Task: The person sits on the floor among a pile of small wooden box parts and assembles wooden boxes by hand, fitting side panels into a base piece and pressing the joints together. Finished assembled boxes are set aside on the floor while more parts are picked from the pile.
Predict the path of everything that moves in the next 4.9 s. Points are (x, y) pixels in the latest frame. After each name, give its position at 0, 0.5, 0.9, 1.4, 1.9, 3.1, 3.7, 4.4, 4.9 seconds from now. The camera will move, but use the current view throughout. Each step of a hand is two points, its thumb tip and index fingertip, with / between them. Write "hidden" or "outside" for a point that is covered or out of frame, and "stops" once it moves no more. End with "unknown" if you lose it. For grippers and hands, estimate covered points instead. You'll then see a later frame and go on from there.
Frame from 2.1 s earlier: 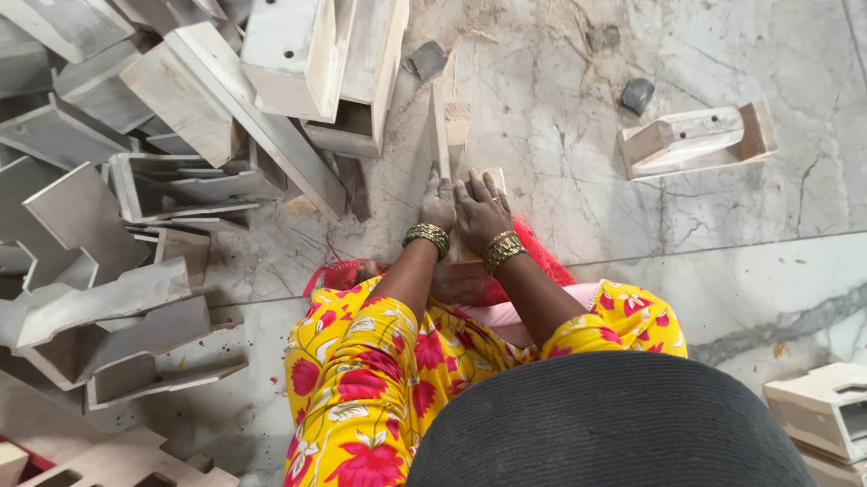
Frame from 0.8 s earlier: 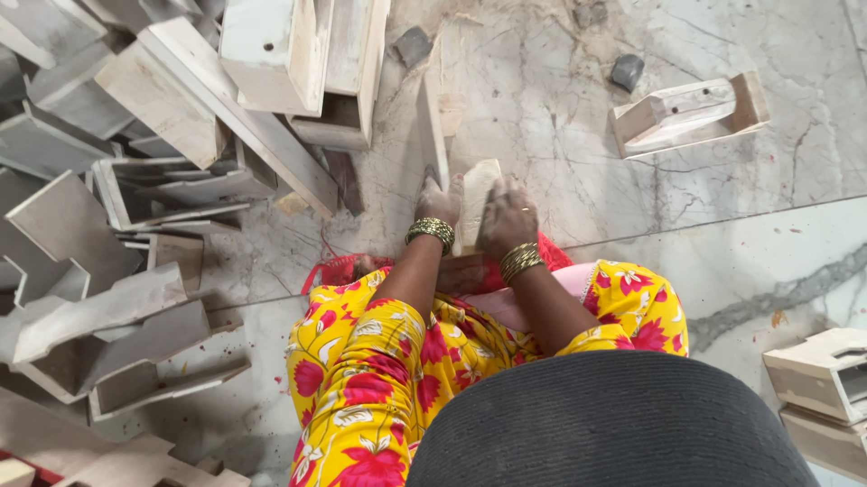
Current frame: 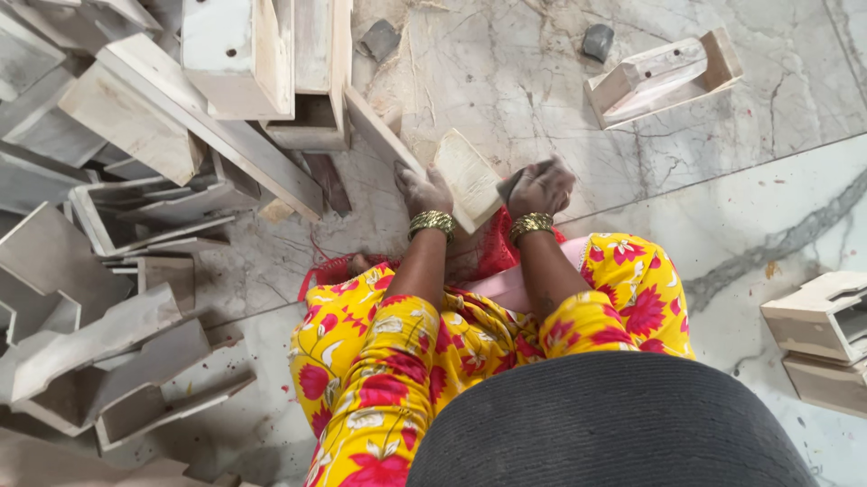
dark sandpaper piece: (522, 179) (540, 172) (514, 177) (465, 180) (491, 198) (452, 204) (465, 177) (455, 159) (459, 154)
left hand: (433, 160)/(393, 161) (433, 161)/(393, 157) (427, 163)/(388, 162) (430, 158)/(388, 151) (421, 159)/(390, 141) (424, 156)/(423, 156) (424, 156)/(423, 156) (421, 157)/(416, 150) (420, 155)/(414, 147)
right hand: (527, 161)/(558, 150) (515, 165)/(548, 159) (506, 166)/(524, 148) (454, 192)/(455, 166) (483, 196)/(492, 193) (440, 242)/(439, 190) (443, 197)/(464, 156) (436, 182)/(454, 137) (440, 176)/(463, 133)

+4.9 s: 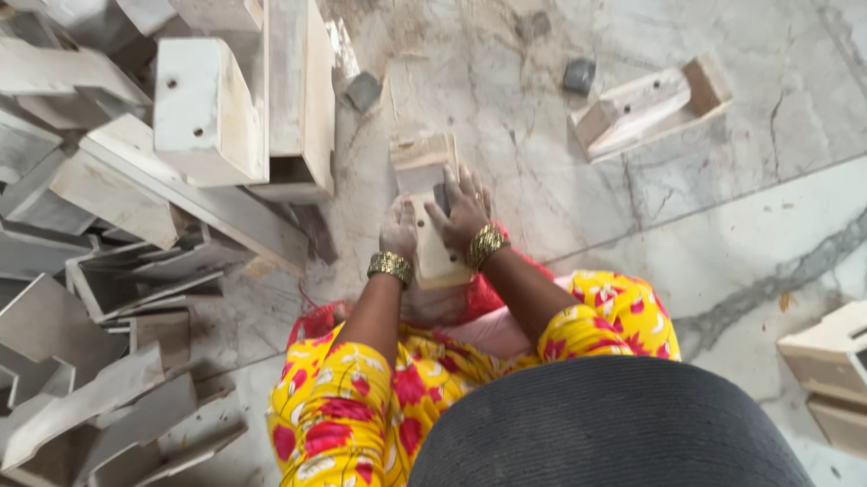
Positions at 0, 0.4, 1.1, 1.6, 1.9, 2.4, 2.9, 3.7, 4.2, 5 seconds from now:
cream wooden holder with two holes: (429, 210) (430, 212) (429, 212) (432, 213) (434, 206) (422, 196) (419, 194) (411, 184) (435, 200) (433, 212)
dark sandpaper piece: (444, 196) (442, 202) (451, 209) (452, 195) (440, 231) (434, 221) (433, 211) (436, 220) (459, 175) (441, 195)
left hand: (409, 196)/(405, 187) (409, 198)/(409, 192) (408, 199)/(406, 192) (411, 201)/(409, 191) (417, 197)/(409, 187) (412, 208)/(380, 197) (381, 194)/(366, 184) (417, 203)/(360, 175) (439, 222)/(385, 168) (426, 251)/(400, 181)
right hand: (425, 219)/(448, 175) (423, 224)/(444, 182) (429, 226)/(451, 189) (431, 212)/(457, 175) (433, 236)/(455, 191) (419, 229)/(442, 188) (421, 230)/(438, 194) (437, 241)/(433, 200) (463, 195)/(446, 165) (422, 232)/(411, 183)

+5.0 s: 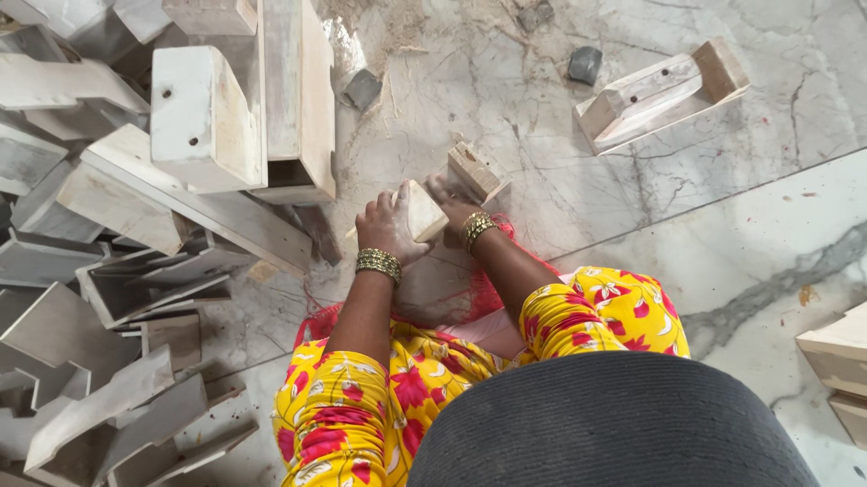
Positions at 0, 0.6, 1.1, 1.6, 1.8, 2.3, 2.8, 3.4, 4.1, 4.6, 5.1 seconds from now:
cream wooden holder with two holes: (436, 210) (449, 152) (457, 192) (438, 198) (423, 202) (519, 198) (678, 241) (716, 194) (715, 187) (708, 178) (709, 216)
dark sandpaper piece: (444, 192) (510, 185) (497, 214) hidden hidden hidden (741, 265) (801, 207) (804, 187) (792, 180) (759, 254)
whitewashed wooden holder with two holes: (658, 96) (658, 96) (658, 96) (658, 96) (658, 96) (658, 96) (658, 96) (658, 96) (639, 102) (666, 119) (669, 121)
left hand: (430, 249)/(402, 179) (440, 219)/(380, 171) (361, 194)/(385, 148) (417, 196)/(418, 166) (409, 206)/(404, 179) (508, 289)/(507, 226) (632, 278)/(653, 234) (612, 205)/(606, 161) (593, 139)/(558, 91) (617, 171)/(578, 129) (613, 177)/(579, 133)
right hand: (426, 230)/(414, 180) (483, 208)/(498, 149) (486, 215)/(468, 171) (456, 191)/(425, 206) (451, 207)/(414, 221) (570, 208)/(523, 206) (710, 249)/(759, 271) (752, 190)/(817, 205) (755, 183)/(815, 186) (735, 178)/(761, 182) (707, 217)/(727, 213)

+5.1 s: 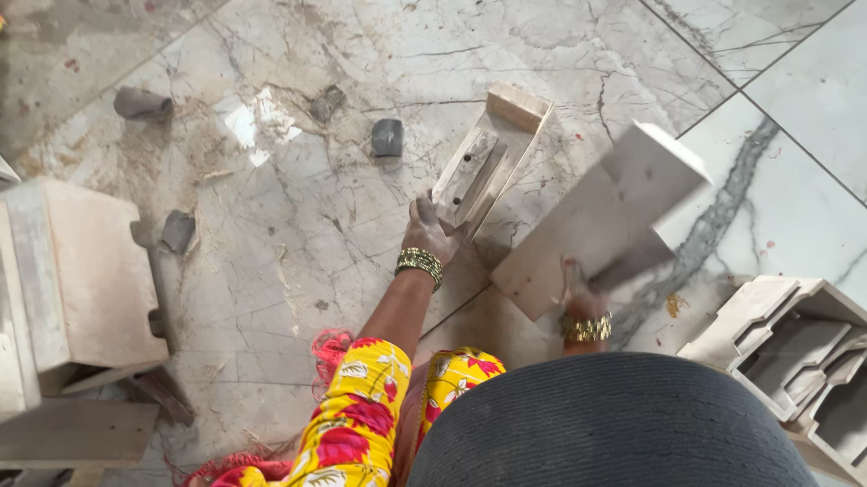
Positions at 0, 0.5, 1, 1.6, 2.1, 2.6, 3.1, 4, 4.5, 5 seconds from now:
cream wooden holder with two holes: (596, 219) (574, 294) (516, 298) (533, 218) (509, 159) (491, 172) (479, 177) stops
dark sandpaper piece: (634, 260) (616, 295) (594, 340) (566, 250) (537, 159) (463, 164) (294, 337) (372, 321) (365, 341) (357, 357)
whitewashed wooden holder with two holes: (488, 165) (452, 153) stops
left hand: (468, 227)/(422, 192) (471, 314)/(470, 265) (451, 343)/(432, 303) (481, 300)/(471, 248) (424, 315)/(417, 271) (203, 398)/(205, 368) outside/(108, 473) outside outside outside
right hand: (572, 238)/(596, 223) (560, 288)/(575, 262) (557, 326)/(557, 298) (546, 249)/(527, 244) (515, 161)/(503, 164) (459, 181)/(453, 177) (309, 335)/(303, 320) (374, 333)/(362, 321) (364, 350)/(352, 335) (355, 368)/(342, 351)

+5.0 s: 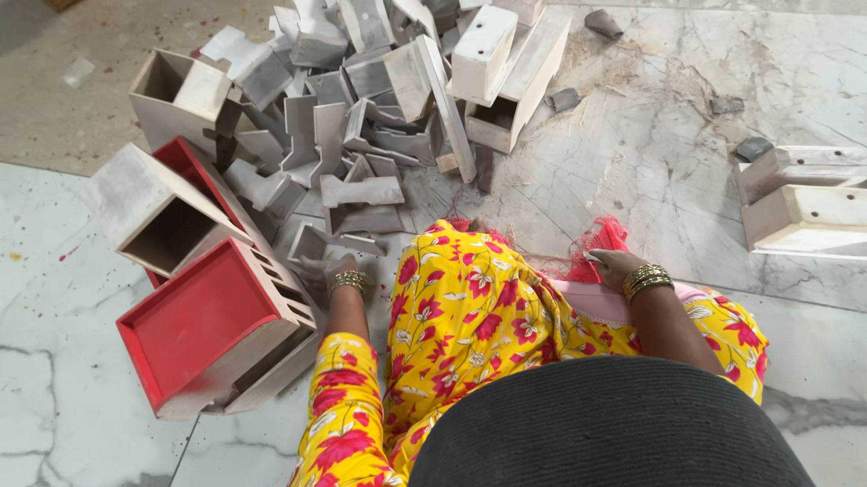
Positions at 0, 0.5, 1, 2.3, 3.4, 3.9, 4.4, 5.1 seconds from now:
dark sandpaper piece: (593, 257) (590, 251) (614, 235) (534, 222) (560, 214) (593, 202) (596, 202) (552, 233)
grey U-shaped notched wooden part: (329, 257) (337, 264) (341, 177) (558, 229) (559, 228) (550, 216) (558, 210) (559, 212)
left hand: (342, 253)/(354, 256) (346, 252)/(363, 258) (370, 200)/(354, 182) (523, 198)/(524, 210) (529, 197)/(527, 215) (556, 231)/(537, 227) (556, 248)/(519, 196) (551, 241)/(516, 183)
right hand: (590, 260)/(582, 247) (585, 252)/(578, 238) (619, 232)/(616, 201) (533, 231)/(537, 203) (548, 218)/(546, 201) (594, 231)/(592, 191) (590, 233)/(594, 192) (548, 262)/(541, 216)

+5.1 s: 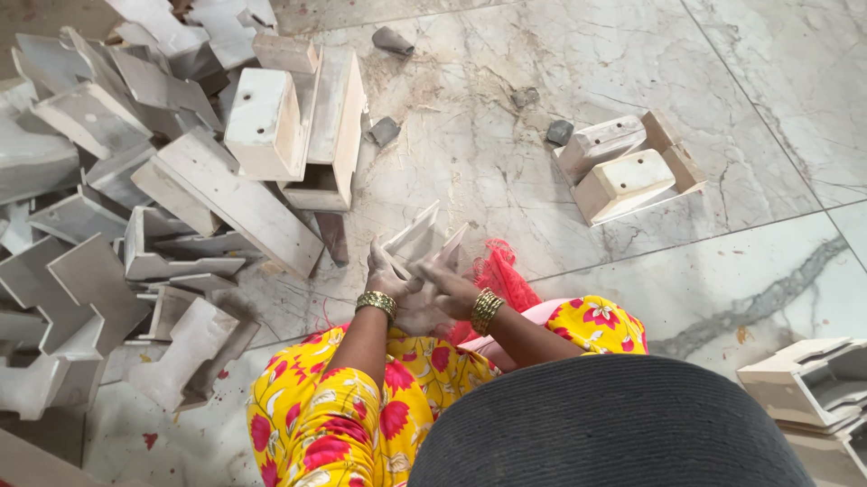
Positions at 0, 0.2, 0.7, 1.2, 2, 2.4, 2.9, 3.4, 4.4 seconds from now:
dark sandpaper piece: (425, 275) (421, 276) (472, 232) (474, 232) (434, 279) (447, 258) (476, 250) (468, 247) hidden
grey U-shaped notched wooden part: (423, 250) (422, 250) (428, 254) (431, 252) (431, 258) (434, 252) (444, 253) (440, 249) (448, 253)
left hand: (427, 279)/(370, 232) (429, 283)/(371, 229) (426, 287)/(385, 234) (424, 289)/(388, 237) (423, 286)/(387, 234) (430, 288)/(396, 234) (434, 292)/(399, 230) stops
right hand: (432, 305)/(408, 262) (437, 303)/(408, 261) (466, 262)/(454, 227) (468, 262)/(456, 221) (434, 306)/(420, 260) (440, 304)/(434, 256) (468, 282)/(459, 245) (482, 269)/(473, 231) (725, 298)/(759, 250)

